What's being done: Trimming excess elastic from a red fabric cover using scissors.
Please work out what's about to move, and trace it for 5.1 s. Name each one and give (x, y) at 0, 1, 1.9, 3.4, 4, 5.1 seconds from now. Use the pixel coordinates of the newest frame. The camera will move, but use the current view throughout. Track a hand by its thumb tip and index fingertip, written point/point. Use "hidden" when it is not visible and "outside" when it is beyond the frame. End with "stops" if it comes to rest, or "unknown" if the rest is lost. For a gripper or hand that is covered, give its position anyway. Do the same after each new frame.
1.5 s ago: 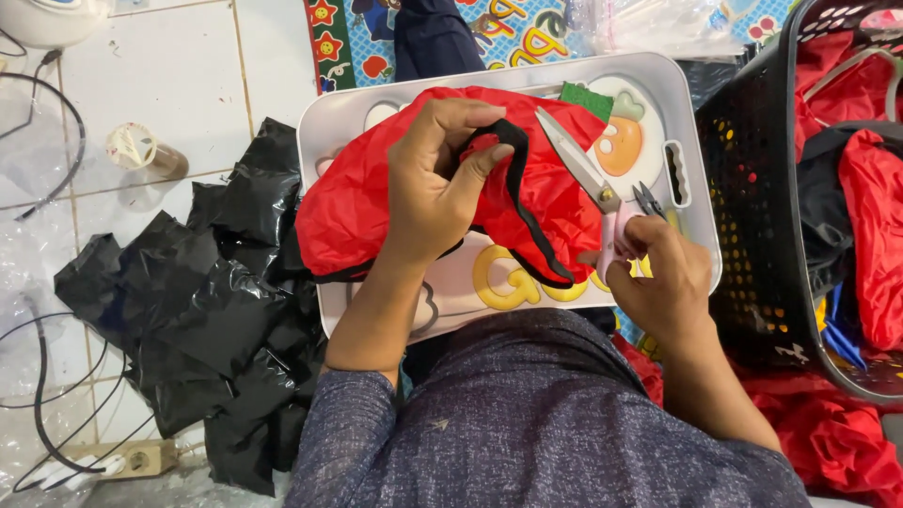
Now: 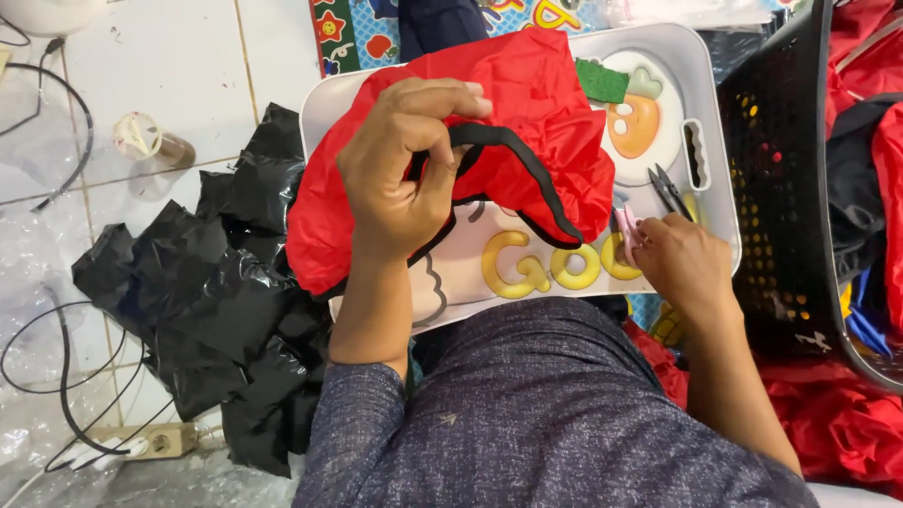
red fabric cover with black elastic: (473, 148) (483, 171) (489, 209) (486, 221) (485, 223) (477, 163)
pink-handled scissors: (625, 226) (677, 190) (614, 187) (616, 197) (609, 190) (650, 197)
left hand: (472, 139)/(447, 156) (501, 129)/(459, 86) (512, 134)/(508, 104) (509, 147)/(512, 114) (514, 147)/(517, 117) (477, 97)/(495, 87)
right hand: (632, 237)/(653, 241) (640, 251)/(672, 230) (614, 249)/(647, 213) (630, 271)/(650, 228) (640, 254)/(646, 221) (661, 258)/(673, 237)

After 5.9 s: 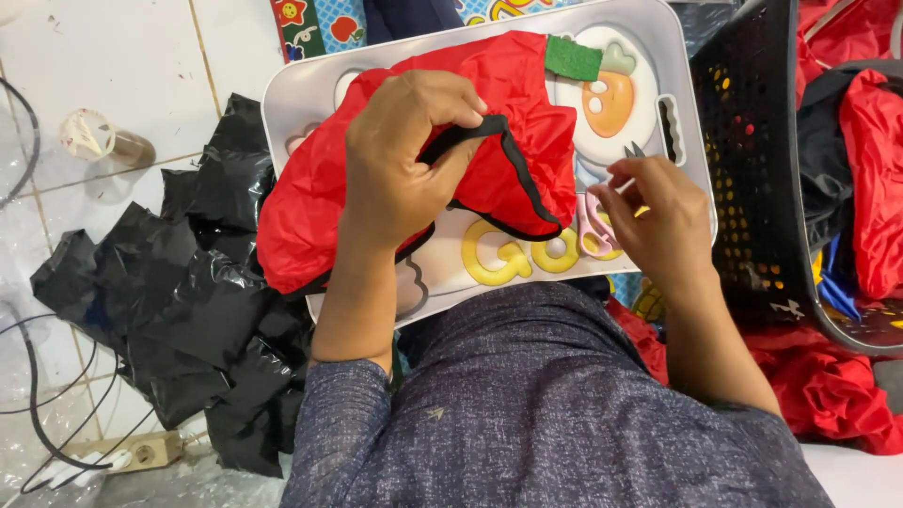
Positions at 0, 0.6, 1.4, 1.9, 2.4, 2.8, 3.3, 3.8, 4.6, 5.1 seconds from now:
red fabric cover with black elastic: (437, 148) (438, 137) (391, 168) (391, 171) (385, 181) (387, 181) (385, 181) (378, 180) (391, 186) (394, 197)
left hand: (485, 133)/(472, 124) (438, 136)/(434, 152) (415, 196)/(427, 194) (419, 202)/(415, 194) (383, 216)/(406, 211) (366, 225)/(391, 222) (384, 220)/(412, 214) (392, 220)/(411, 235) (388, 214)/(393, 213) (338, 207)/(344, 204)
right hand: (598, 191)/(612, 174) (523, 145)/(532, 144) (490, 176)/(480, 181) (472, 192)/(450, 197) (490, 171)/(467, 188) (496, 172)/(466, 177) (485, 175)/(477, 186) (462, 186)/(455, 171) (478, 148)/(482, 162) (459, 89)/(482, 109)

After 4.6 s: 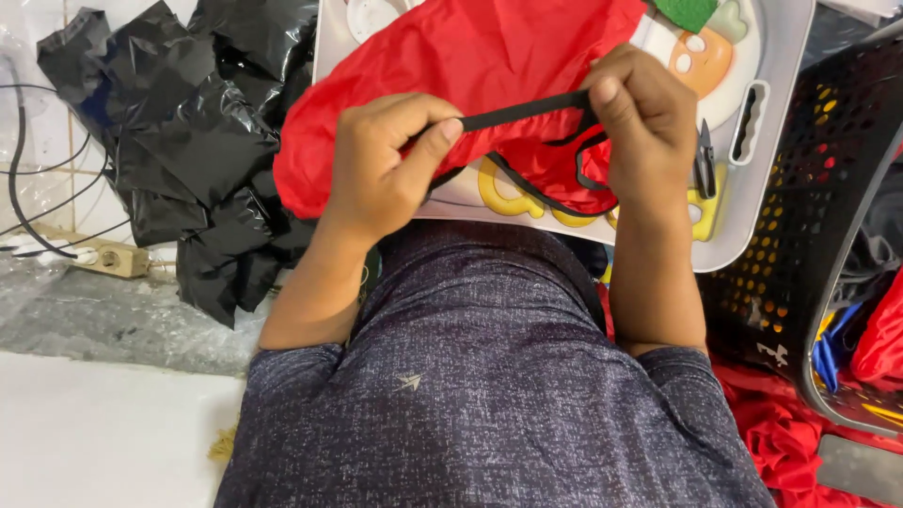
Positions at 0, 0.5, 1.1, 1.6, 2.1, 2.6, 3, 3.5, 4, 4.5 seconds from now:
red fabric cover with black elastic: (473, 92) (472, 109) (429, 14) (455, 43) (473, 48) (478, 82) (479, 77) (490, 59) (483, 72) (474, 69)
left hand: (459, 127)/(464, 128) (406, 98)/(413, 96) (460, 47)/(460, 20) (381, 90)/(377, 129) (410, 92)/(399, 76) (368, 84)/(377, 100) (402, 99)/(400, 101) (420, 114)/(428, 122) (383, 134)/(382, 168) (364, 127)/(361, 155)
right hand: (596, 83)/(588, 102) outside/(618, 31) (499, 34)/(504, 7) (618, 62)/(609, 80) (558, 85)/(571, 79) (628, 46)/(631, 55) (565, 78)/(567, 72) (485, 86)/(492, 91) (583, 104)/(580, 117) (547, 105)/(546, 113)

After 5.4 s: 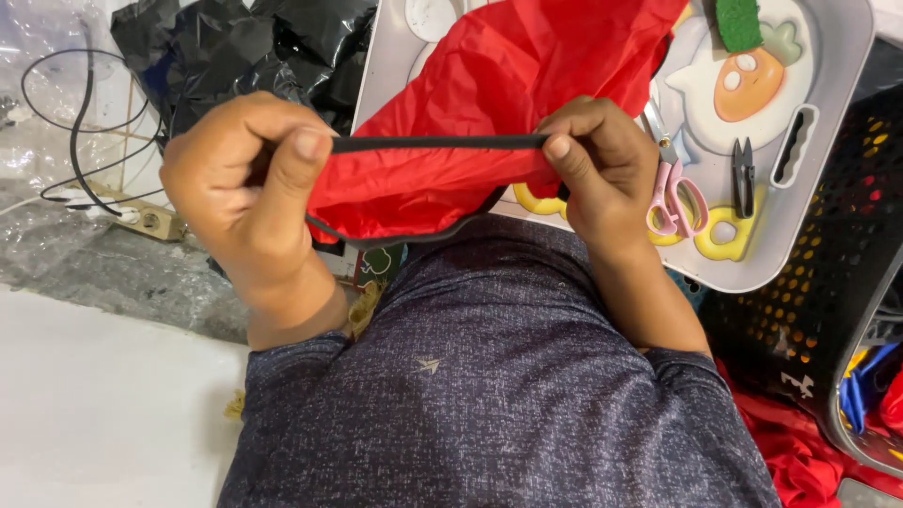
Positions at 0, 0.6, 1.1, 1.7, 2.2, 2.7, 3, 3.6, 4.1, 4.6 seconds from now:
red fabric cover with black elastic: (494, 120) (520, 110) (511, 97) (510, 108) (514, 93) (531, 111) (537, 107) (553, 97) (550, 94) (546, 97)
left hand: (326, 131)/(332, 147) (471, 164)/(463, 148) (413, 120)/(400, 158) (427, 132)/(416, 172) (466, 135)/(454, 132) (399, 100)/(403, 108) (410, 103)/(413, 113) (511, 154)/(503, 155) (430, 155)/(429, 182) (434, 157)/(427, 192)
right hand: (547, 142)/(548, 141) (498, 146)/(511, 133) (585, 125)/(589, 147) (595, 143)/(603, 165) (583, 122)/(584, 115) (578, 121)/(572, 124) (570, 127)/(564, 128) (568, 135)/(558, 141) (601, 129)/(590, 146) (616, 130)/(604, 152)

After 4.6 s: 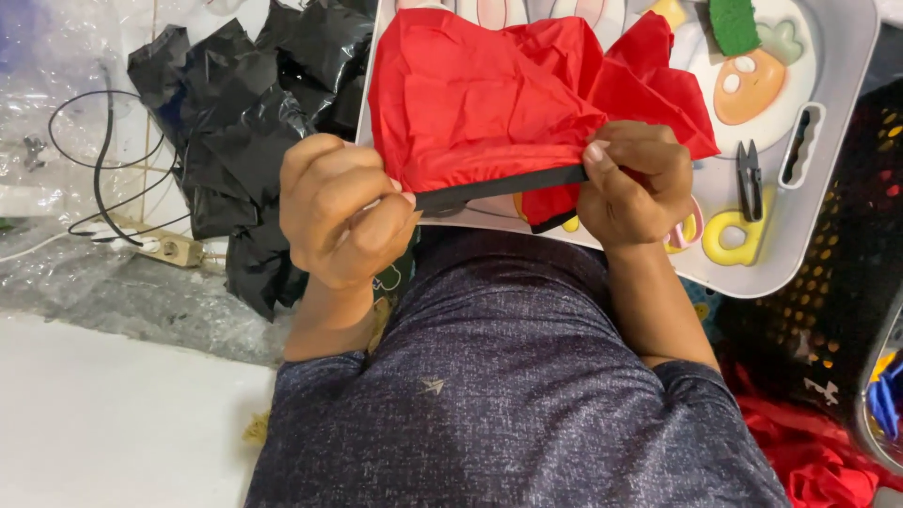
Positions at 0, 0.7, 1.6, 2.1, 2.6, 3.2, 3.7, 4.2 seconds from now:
red fabric cover with black elastic: (522, 110) (529, 112) (487, 127) (485, 114) (531, 106) (543, 106) (491, 106) (469, 116)
left hand: (411, 176)/(410, 208) (426, 143)/(423, 147) (352, 115)/(359, 131) (401, 114)/(398, 106) (415, 109)/(420, 89) (410, 118)/(414, 118) (402, 120)/(403, 154) (409, 152)/(401, 159)
right hand: (599, 136)/(588, 158) (558, 151)/(558, 146) (603, 113)/(599, 123) (557, 210)/(543, 188) (604, 261)/(614, 240) (501, 299)/(547, 295) (578, 126)/(578, 143) (567, 110)/(575, 123)

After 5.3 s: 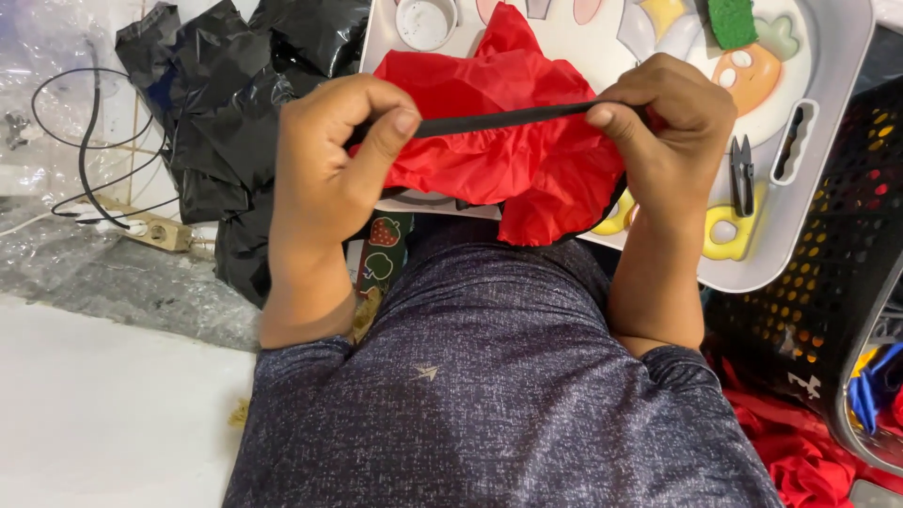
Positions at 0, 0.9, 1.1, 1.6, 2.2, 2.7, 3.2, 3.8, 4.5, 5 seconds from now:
red fabric cover with black elastic: (501, 127) (502, 120) (509, 113) (506, 112) (492, 111) (508, 110) (506, 123) (502, 122) (504, 91) (514, 99)
left hand: (415, 115)/(415, 128) (466, 166)/(505, 106) (467, 134)/(473, 93) (422, 124)/(418, 142) (386, 132)/(374, 165) (430, 104)/(427, 100) (391, 120)/(413, 131) (402, 126)/(420, 124) (462, 119)/(460, 107) (444, 107)/(437, 102)
right hand: (590, 103)/(603, 109) (515, 137)/(542, 120) (543, 117)/(571, 122) (605, 98)/(603, 137) (623, 95)/(624, 142) (618, 84)/(626, 75) (656, 54)/(652, 49) (622, 76)/(616, 68) (559, 97)/(568, 93) (618, 96)/(615, 112)

